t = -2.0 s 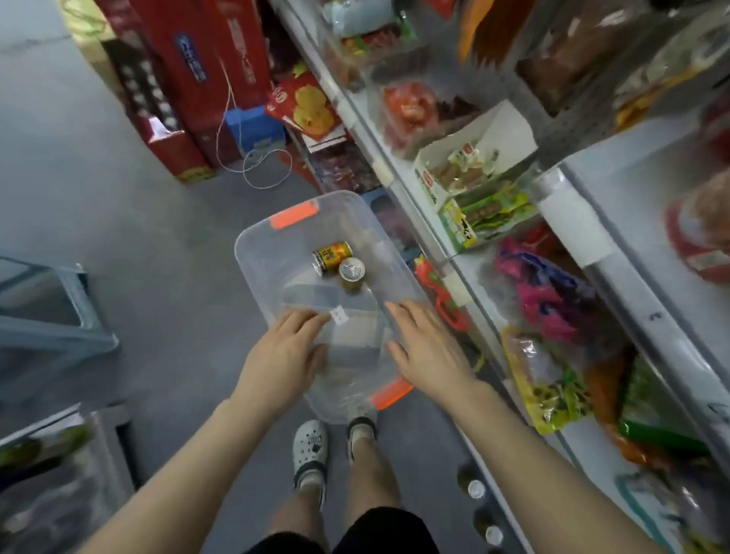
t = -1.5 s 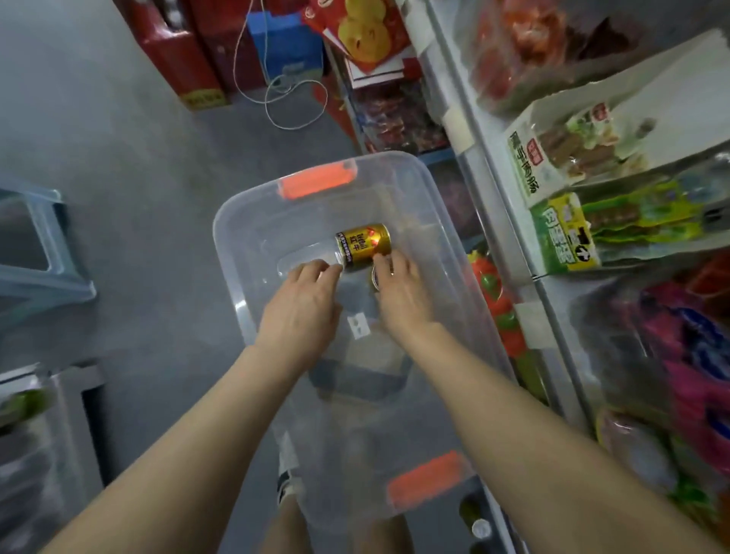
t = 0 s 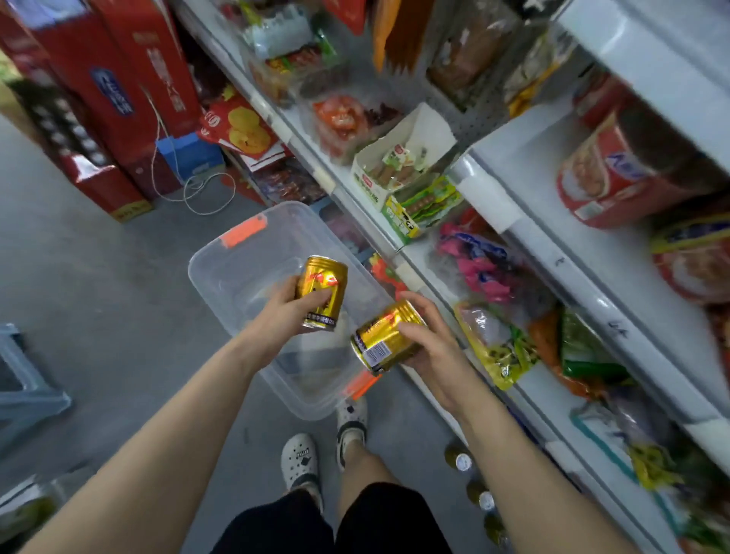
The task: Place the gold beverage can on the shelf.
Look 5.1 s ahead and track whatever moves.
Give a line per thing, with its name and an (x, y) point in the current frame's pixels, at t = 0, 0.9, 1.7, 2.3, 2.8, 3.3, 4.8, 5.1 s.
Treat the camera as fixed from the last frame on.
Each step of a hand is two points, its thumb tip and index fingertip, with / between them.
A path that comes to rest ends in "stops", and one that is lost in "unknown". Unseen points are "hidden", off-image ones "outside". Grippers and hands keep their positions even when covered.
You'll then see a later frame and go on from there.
gold Red Bull can: (322, 292) outside hidden hidden hidden outside outside outside
gold Red Bull can: (388, 336) hidden hidden outside hidden hidden hidden outside
left hand: (327, 296)/(319, 286) outside unknown
right hand: (396, 328)/(396, 300) outside unknown

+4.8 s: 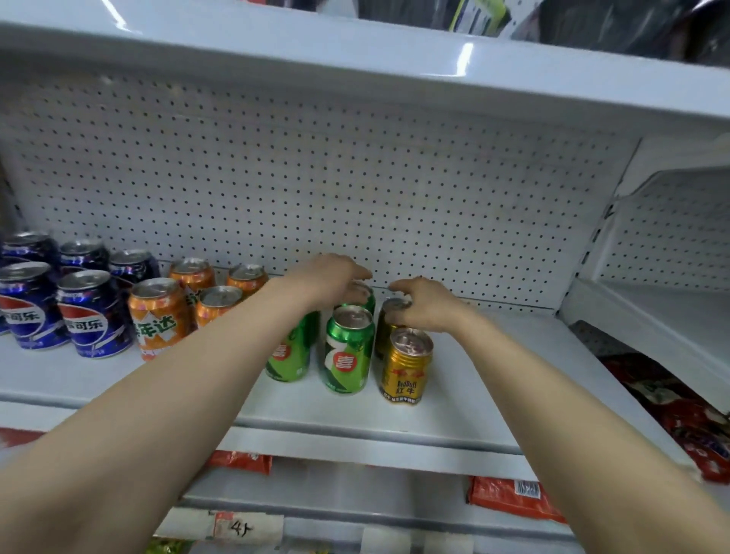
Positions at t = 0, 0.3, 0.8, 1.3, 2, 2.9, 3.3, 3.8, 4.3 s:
left hand: (368, 294)/(371, 268) (369, 296)/(374, 271) (319, 285)/(326, 264) (316, 270)/(323, 258) (366, 519)/(350, 467) outside outside outside outside
right hand: (386, 313)/(389, 283) (398, 306)/(400, 292) (361, 291)/(359, 269) (369, 293)/(370, 269) (459, 492)/(439, 432) outside outside outside outside

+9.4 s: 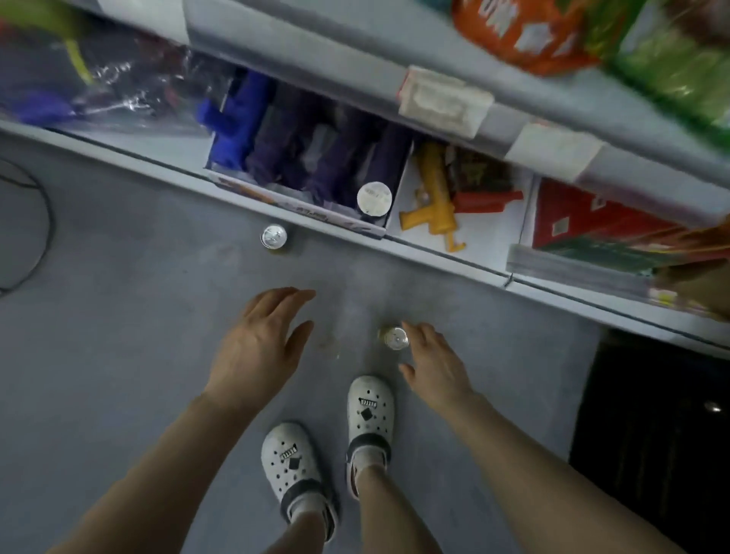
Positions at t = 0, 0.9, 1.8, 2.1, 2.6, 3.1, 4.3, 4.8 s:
gold Red Bull can: (274, 239) (276, 236) (179, 344) hidden hidden hidden hidden hidden
gold Red Bull can: (394, 337) (338, 285) (324, 340) hidden hidden hidden hidden hidden
left hand: (307, 324)/(310, 294) (289, 249)/(268, 223) (214, 321)/(166, 275) unknown
right hand: (398, 363)/(405, 318) (338, 297)/(337, 273) (317, 337)/(335, 280) unknown

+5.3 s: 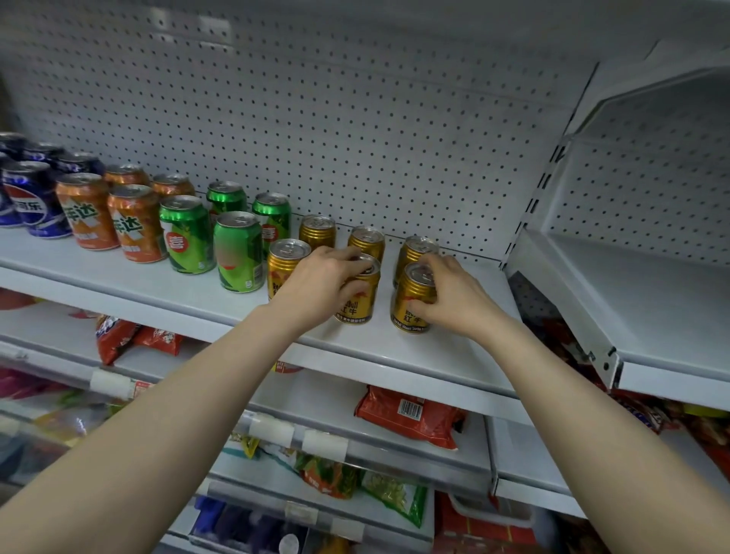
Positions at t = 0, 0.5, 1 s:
gold Red Bull can: (414, 297) (412, 300) (398, 308)
left hand: (365, 282)/(370, 259) (333, 276)/(333, 234) (295, 284)/(313, 242)
right hand: (407, 306)/(416, 262) (373, 279)/(384, 230) (334, 283)/(351, 248)

